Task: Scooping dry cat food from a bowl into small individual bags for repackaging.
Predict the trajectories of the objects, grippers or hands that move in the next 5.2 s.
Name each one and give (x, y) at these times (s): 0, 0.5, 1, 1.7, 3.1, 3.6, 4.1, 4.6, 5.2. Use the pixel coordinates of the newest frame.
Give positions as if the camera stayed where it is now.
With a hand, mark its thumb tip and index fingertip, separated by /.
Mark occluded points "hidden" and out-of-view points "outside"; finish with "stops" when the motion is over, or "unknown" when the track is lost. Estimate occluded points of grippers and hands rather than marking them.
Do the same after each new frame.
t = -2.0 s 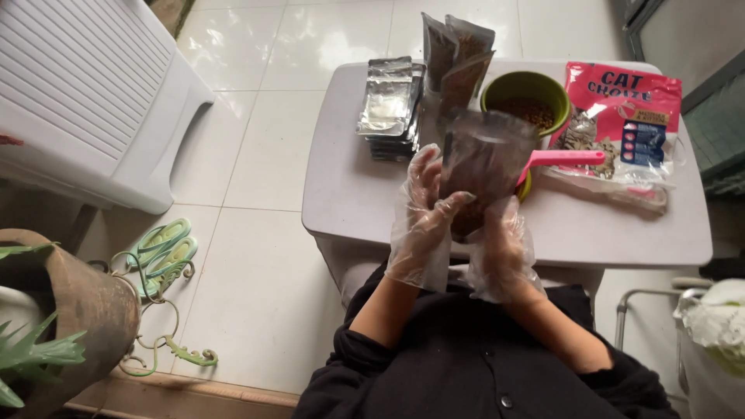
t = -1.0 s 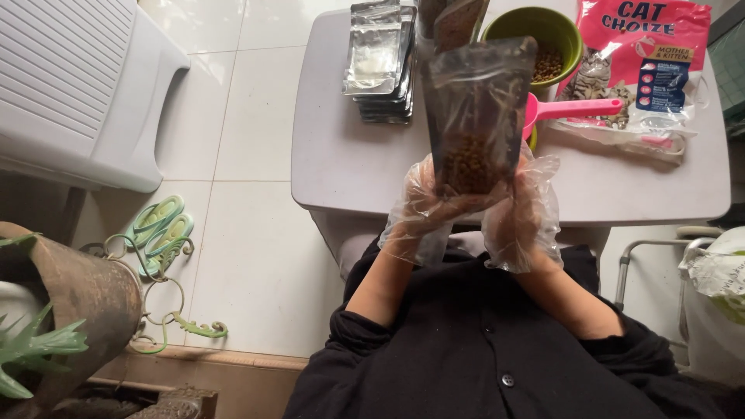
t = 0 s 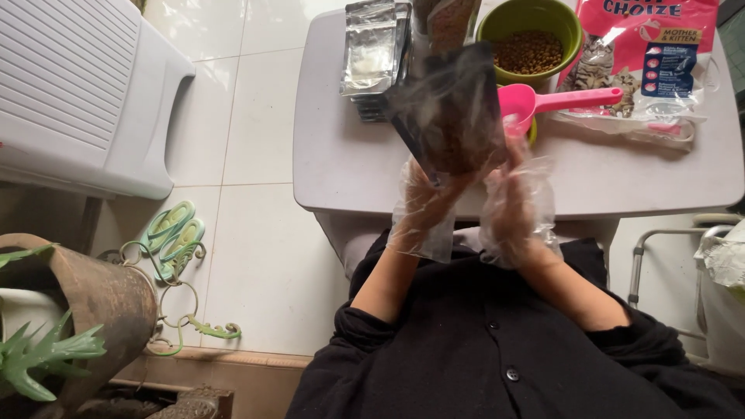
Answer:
clear and black zip pouch of kibble: (449, 114) (430, 121) (474, 127) (437, 103) (462, 109) (484, 115) (456, 114) (490, 127) (445, 118)
left hand: (485, 172)/(459, 161) (485, 165)/(451, 143) (487, 170)/(460, 146) (497, 170)/(464, 137) (501, 173)/(480, 149) (503, 178)/(481, 153) (492, 162)/(479, 153) (508, 184)/(491, 150) (498, 164)/(487, 160)
right hand: (525, 172)/(524, 127) (492, 179)/(508, 126) (494, 172)/(514, 117) (511, 172)/(530, 145) (513, 171)/(533, 118) (482, 171)/(510, 129) (502, 171)/(531, 122) (484, 177)/(529, 128) (498, 179)/(532, 129)

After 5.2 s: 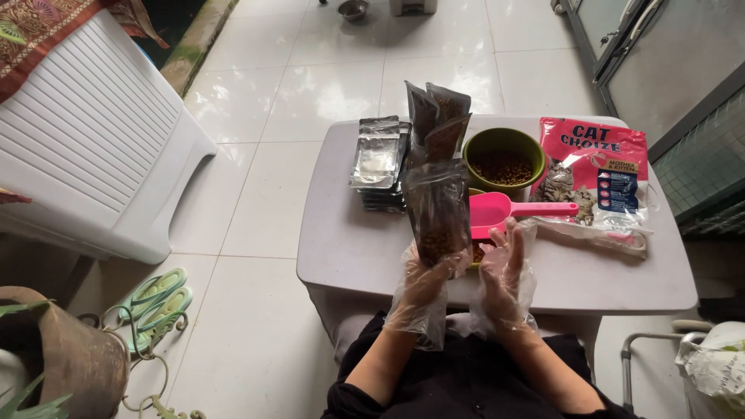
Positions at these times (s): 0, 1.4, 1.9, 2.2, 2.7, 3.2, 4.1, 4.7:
clear and black zip pouch of kibble: (440, 213) (456, 217) (442, 223) (433, 219) (443, 218) (450, 219) (457, 216) (459, 213)
left hand: (484, 254)/(474, 250) (478, 263)/(475, 238) (475, 256)/(474, 243) (455, 248)/(464, 240) (460, 243)/(455, 242) (460, 250)/(464, 233) (430, 221)/(442, 215) (382, 237)/(397, 231)
right hand: (484, 267)/(511, 228) (476, 271)/(496, 221) (461, 275)/(485, 222) (476, 276)/(504, 224) (478, 270)/(509, 215) (486, 278)/(515, 224) (474, 263)/(501, 216) (470, 267)/(486, 227)

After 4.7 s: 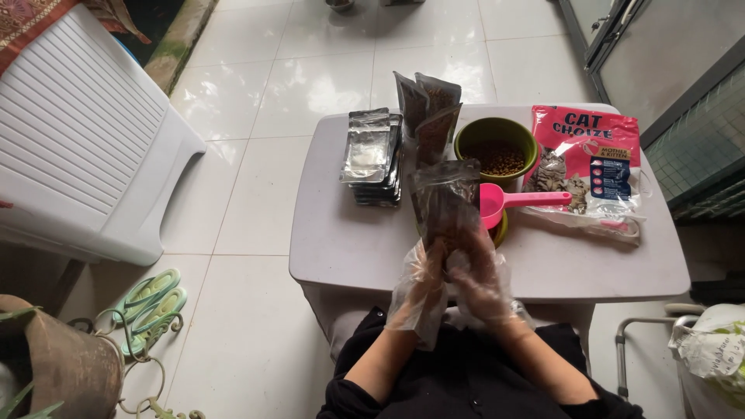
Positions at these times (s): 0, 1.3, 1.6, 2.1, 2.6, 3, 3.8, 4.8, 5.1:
clear and black zip pouch of kibble: (448, 212) (433, 218) (433, 222) (458, 225) (464, 230) (465, 232) (459, 233) (467, 241) (433, 220)
left hand: (371, 238)/(387, 231) (441, 244)/(456, 233) (437, 244)/(449, 241) (436, 256)/(442, 249) (434, 281)/(435, 261) (448, 273)/(442, 246) (466, 283)/(459, 248) (484, 289)/(473, 254) (481, 263)/(460, 254)
right hand: (460, 267)/(475, 226) (472, 271)/(511, 227) (470, 271)/(505, 225) (463, 274)/(491, 220) (455, 253)/(467, 227) (435, 264)/(463, 247) (477, 254)/(476, 258) (486, 253)/(483, 255) (493, 260)/(489, 242)

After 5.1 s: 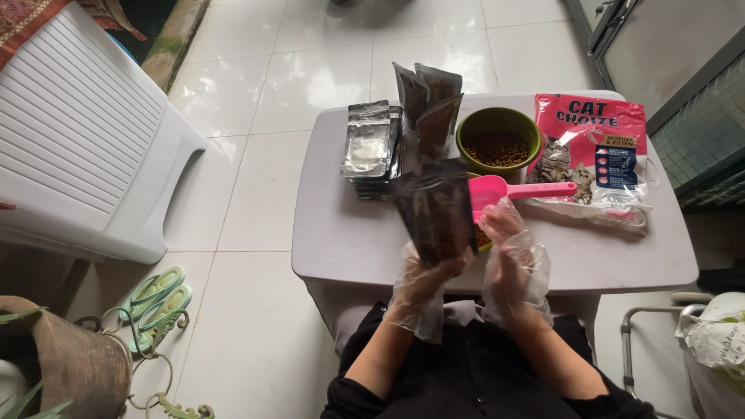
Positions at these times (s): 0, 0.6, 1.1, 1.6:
left hand: (485, 254)/(464, 246) (493, 248)/(466, 236) (479, 258)/(449, 225) (475, 269)/(460, 236)
right hand: (498, 252)/(494, 233) (501, 251)/(503, 210) (465, 266)/(491, 215) (482, 267)/(507, 209)

